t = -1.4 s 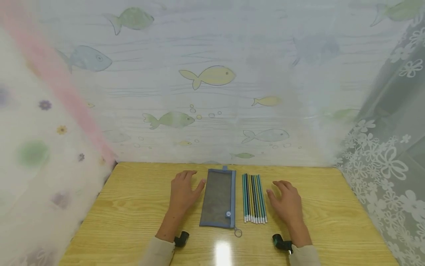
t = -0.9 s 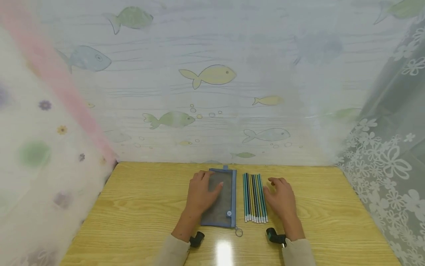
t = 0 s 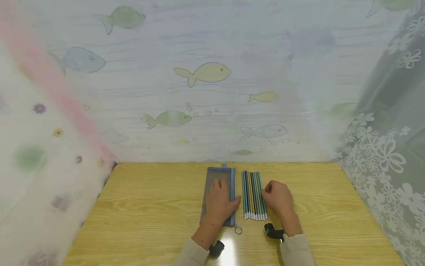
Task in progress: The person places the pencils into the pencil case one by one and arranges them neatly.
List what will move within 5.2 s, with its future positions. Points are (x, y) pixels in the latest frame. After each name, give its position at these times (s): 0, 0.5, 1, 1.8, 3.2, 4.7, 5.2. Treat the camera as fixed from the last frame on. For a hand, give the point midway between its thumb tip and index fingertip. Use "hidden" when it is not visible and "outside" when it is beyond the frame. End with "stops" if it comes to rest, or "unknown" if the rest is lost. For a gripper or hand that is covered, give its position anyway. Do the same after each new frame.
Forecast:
blue striped pencil: (263, 195) (264, 195) (265, 195) (263, 192) (239, 194) hidden hidden
right hand: (263, 192) (263, 196) (263, 198) (260, 196) (238, 194) (248, 189) (260, 194)

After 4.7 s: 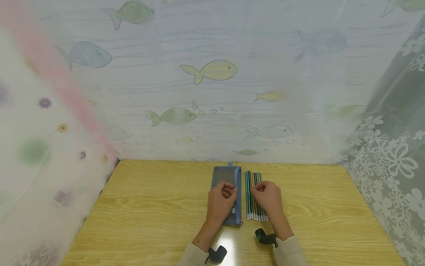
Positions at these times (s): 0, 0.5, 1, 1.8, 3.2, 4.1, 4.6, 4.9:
teal striped pencil: (264, 197) (264, 197) (266, 197) (262, 193) (242, 193) hidden hidden hidden
right hand: (251, 190) (263, 195) (264, 199) (260, 195) (240, 191) (243, 190) (256, 188) (261, 190)

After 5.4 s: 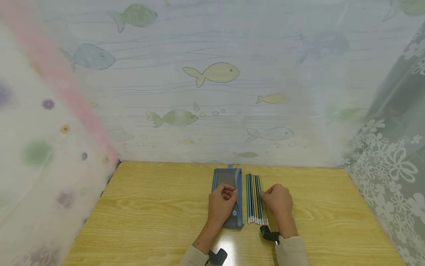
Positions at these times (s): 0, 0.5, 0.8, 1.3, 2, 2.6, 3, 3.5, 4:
yellow striped pencil: (264, 199) (265, 200) (265, 199) (260, 196) (247, 196) (242, 195) hidden hidden hidden
right hand: (261, 197) (262, 198) (262, 198) (258, 195) (247, 193) (242, 191) (240, 191) (250, 189) (259, 193)

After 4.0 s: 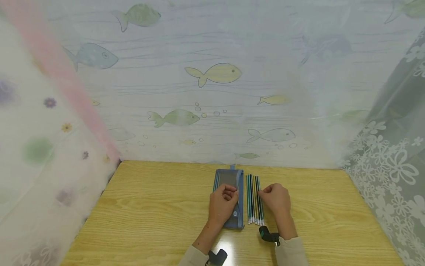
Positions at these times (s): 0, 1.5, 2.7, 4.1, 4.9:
teal striped pencil: (261, 200) (264, 200) (248, 198) (241, 197) hidden
right hand: (259, 194) (260, 198) (245, 195) (242, 192) (257, 192)

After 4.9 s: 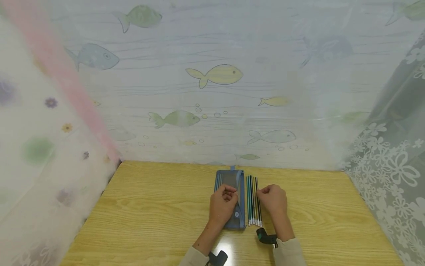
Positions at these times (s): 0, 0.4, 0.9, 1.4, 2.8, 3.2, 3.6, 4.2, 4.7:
dark striped pencil: (259, 201) (261, 201) (262, 202) (262, 200) (245, 198) (242, 198) hidden hidden hidden
right hand: (257, 194) (259, 200) (260, 200) (260, 199) (243, 194) (242, 194) (243, 193) (254, 193) (256, 197)

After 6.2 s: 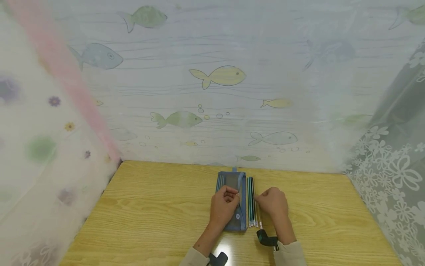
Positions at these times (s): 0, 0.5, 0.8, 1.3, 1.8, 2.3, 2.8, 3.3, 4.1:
yellow striped pencil: (258, 201) (252, 201) (249, 200) (244, 199) (242, 199) (242, 200) hidden hidden hidden
right hand: (256, 201) (251, 200) (248, 199) (243, 198) (241, 198) (242, 198) (244, 197) (254, 197) (256, 202)

